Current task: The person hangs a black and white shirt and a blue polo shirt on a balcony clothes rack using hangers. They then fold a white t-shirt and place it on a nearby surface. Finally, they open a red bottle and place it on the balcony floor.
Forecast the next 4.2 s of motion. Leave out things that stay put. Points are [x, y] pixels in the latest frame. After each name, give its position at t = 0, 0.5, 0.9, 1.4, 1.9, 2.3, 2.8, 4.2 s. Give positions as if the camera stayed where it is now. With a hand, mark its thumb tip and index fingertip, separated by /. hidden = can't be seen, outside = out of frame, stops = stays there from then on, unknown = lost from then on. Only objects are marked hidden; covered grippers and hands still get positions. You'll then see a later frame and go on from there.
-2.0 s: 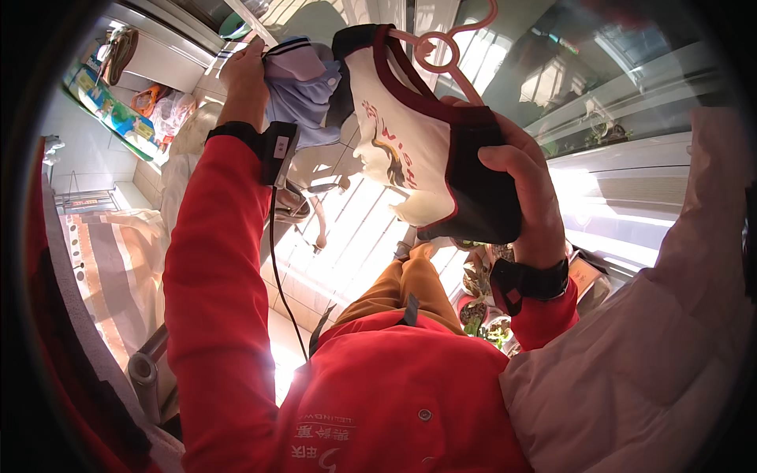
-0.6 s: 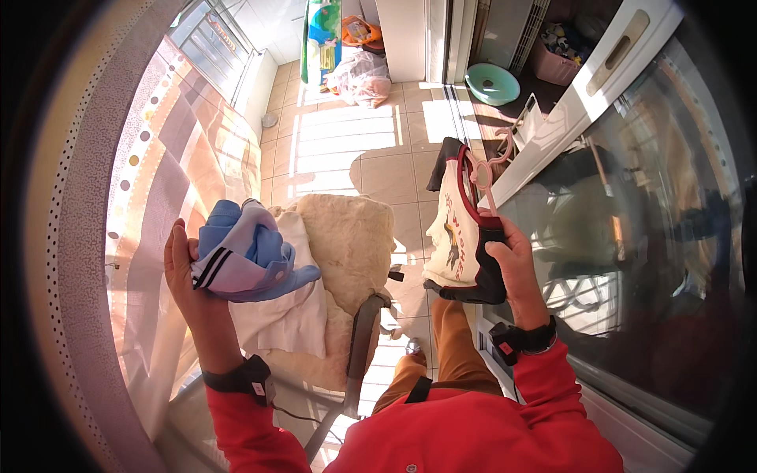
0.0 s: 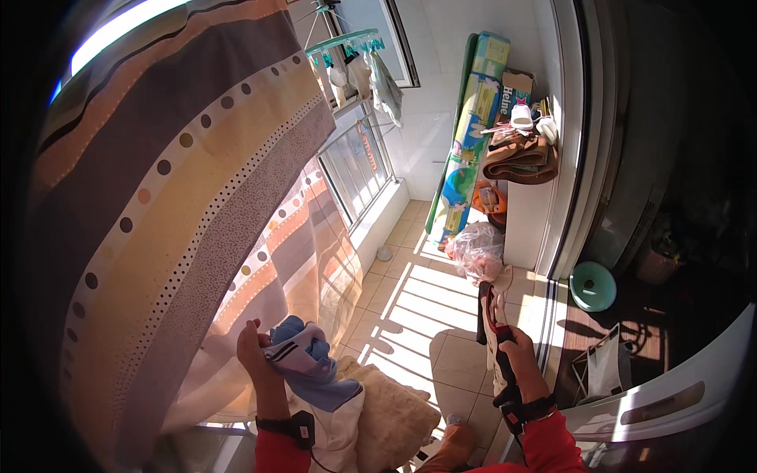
black and white printed shirt: [497, 337] [473, 253] [470, 151] [446, 116] [409, 75] hidden hidden hidden
pink plastic hanger: [502, 302] [464, 201] [438, 100] [406, 64] hidden hidden hidden hidden
blue polo shirt: [305, 361] [336, 307] [369, 323] [416, 343] [440, 444] outside outside hidden
left hand: [246, 323]/[257, 323] [304, 292]/[308, 293] [336, 307]/[336, 308] [379, 329]/[372, 328] [389, 458]/[378, 461] outside outside unknown
right hand: [502, 344]/[497, 328] [483, 232]/[472, 226] [473, 122]/[458, 123] [472, 71]/[454, 69] outside unknown

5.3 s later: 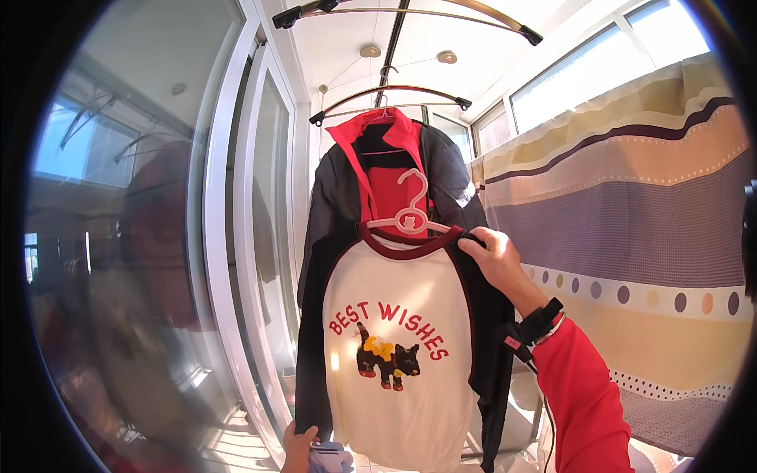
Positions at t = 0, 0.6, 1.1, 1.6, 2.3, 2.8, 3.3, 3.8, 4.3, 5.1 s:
black and white printed shirt: [400, 349] [399, 287] [442, 272] [475, 227] [469, 168] [469, 164] [374, 211] stops
pink plastic hanger: [410, 221] [406, 213] [446, 179] [451, 121] [415, 64] [425, 68] hidden hidden hidden [376, 93]
blue polo shirt: [329, 458] [395, 400] [402, 427] hidden hidden hidden [409, 410] [400, 438] [397, 433] [407, 426]
left hand: [315, 429]/[302, 420] [425, 369]/[430, 366] [412, 401]/[413, 402] [393, 401]/[392, 403] [413, 370]/[413, 371] [418, 372]/[419, 371] [418, 394]/[417, 396] [417, 410]/[418, 410] [405, 419]/[406, 419] [415, 395]/[415, 399]
right hand: [464, 243]/[466, 239] [456, 233]/[450, 236] [488, 192]/[489, 195] [481, 127]/[490, 124] [430, 67]/[439, 65] [433, 72]/[438, 64] [403, 220]/[414, 185] [374, 329]/[385, 286] [406, 280]/[429, 257] [433, 403]/[450, 378]

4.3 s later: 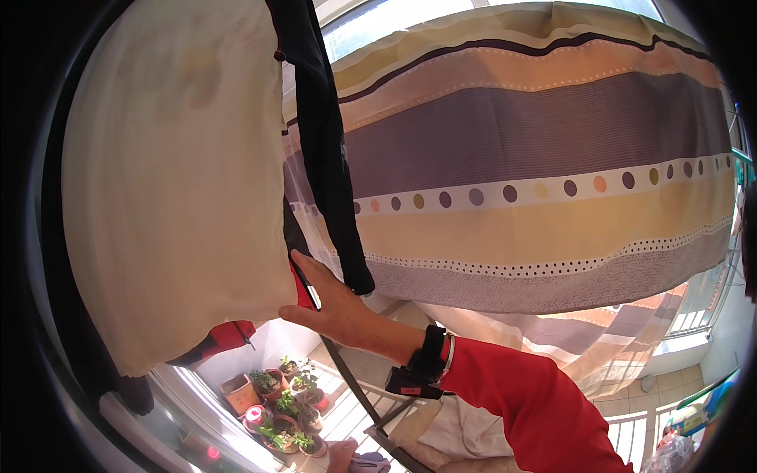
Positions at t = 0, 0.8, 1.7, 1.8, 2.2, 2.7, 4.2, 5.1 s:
blue polo shirt: [370, 464] [403, 466] outside outside outside outside outside outside
left hand: [362, 446]/[362, 444] [378, 434]/[378, 435] outside outside outside outside outside outside
right hand: [285, 314]/[299, 253] [437, 440]/[419, 397] outside outside outside outside outside [632, 454]/[618, 452]

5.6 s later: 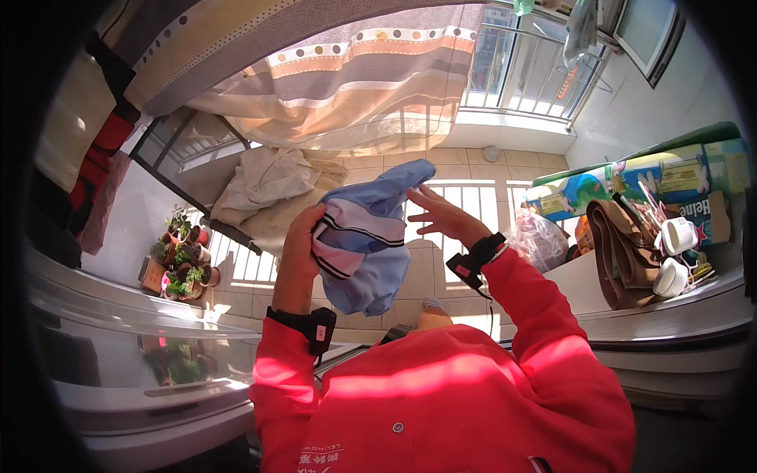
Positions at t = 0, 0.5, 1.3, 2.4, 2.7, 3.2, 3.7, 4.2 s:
blue polo shirt: [364, 242] [421, 274] [471, 253] [437, 265] [428, 257] [406, 262] stops
pink hanger with white tips: hidden hidden [658, 233] [666, 243] [659, 233] [666, 265] [658, 313] [656, 319]
thin pink hanger: hidden hidden hidden hidden [678, 214] [674, 245] [672, 270] [662, 285]
thin cream hanger: hidden hidden hidden hidden hidden [657, 227] [643, 253] [626, 262]
left hand: [314, 207]/[326, 208] [407, 244]/[413, 234] [454, 212]/[455, 214] [410, 234]/[410, 235] [409, 235]/[410, 235] [391, 238]/[392, 238] stops
right hand: [411, 191]/[420, 188] [462, 238]/[449, 245] [578, 223]/[574, 220] [659, 254]/[668, 249] [644, 246]/[657, 235] [663, 276]/[670, 267] [672, 316]/[674, 309] [667, 325]/[668, 316]

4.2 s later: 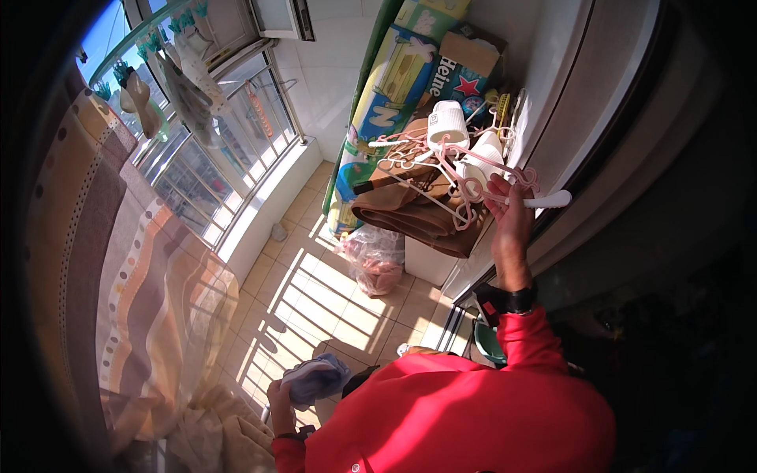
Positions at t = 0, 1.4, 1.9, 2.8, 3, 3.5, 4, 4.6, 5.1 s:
blue polo shirt: [316, 380] [318, 391] [319, 400] [323, 379] [323, 383] [326, 397] [329, 391] [320, 380] [309, 400]
pink hanger with white tips: [402, 142] [402, 142] [402, 142] [402, 142] [402, 142] [402, 142] [429, 132] [468, 95] [501, 111]
pink hanger with white tips: [503, 189] [441, 105] [433, 120] [426, 111] [420, 136] stops
thin pink hanger: [471, 168] hidden [472, 112] [481, 95] [485, 188] stops
thin cream hanger: [426, 189] [327, 358] stops
left hand: [287, 383]/[288, 381] [293, 397]/[297, 396] [298, 404]/[300, 404] [300, 390]/[302, 389] [302, 394]/[304, 393] [305, 408]/[307, 407] [310, 410]/[309, 409] [297, 395]/[299, 393] [291, 402]/[291, 400]
right hand: [516, 183]/[509, 173] [441, 108]/[436, 89] [448, 124]/[443, 116] [455, 122]/[453, 118] [454, 157]/[461, 138] [428, 120]/[427, 109] [378, 151]/[381, 147] [491, 49]/[490, 48] [498, 27]/[499, 19]

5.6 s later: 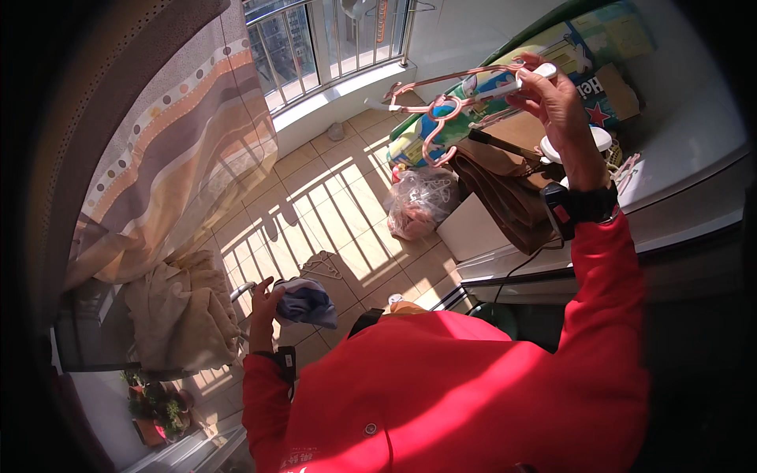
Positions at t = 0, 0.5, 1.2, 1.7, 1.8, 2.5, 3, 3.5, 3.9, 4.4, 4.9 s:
blue polo shirt: [305, 303] [289, 301] [265, 334] [263, 329] [265, 327] [250, 328] [241, 316] [240, 318] [222, 301] [201, 320] [225, 315]
pink hanger with white tips: [447, 109] [297, 262] [259, 281] [257, 285] [264, 283] [311, 276] [272, 289] [257, 275] [234, 265] [203, 269] [201, 297]
left hand: [280, 289]/[271, 277] [257, 302]/[252, 286] [227, 323]/[238, 319] [226, 325]/[238, 322] [230, 322]/[241, 318] [217, 321]/[210, 305] [212, 314]/[206, 304] [228, 284]/[211, 270] [206, 289]/[200, 289] [177, 295]/[170, 292] [184, 331]/[180, 331]
right hand: [526, 73]/[517, 61] [349, 225]/[344, 246] [292, 266]/[290, 264] [276, 273]/[275, 269] [270, 276]/[269, 275] [314, 272]/[309, 269] [278, 284]/[270, 282] [254, 277]/[244, 276] [233, 252]/[227, 256] [248, 264]/[254, 258] [251, 248]/[251, 249]

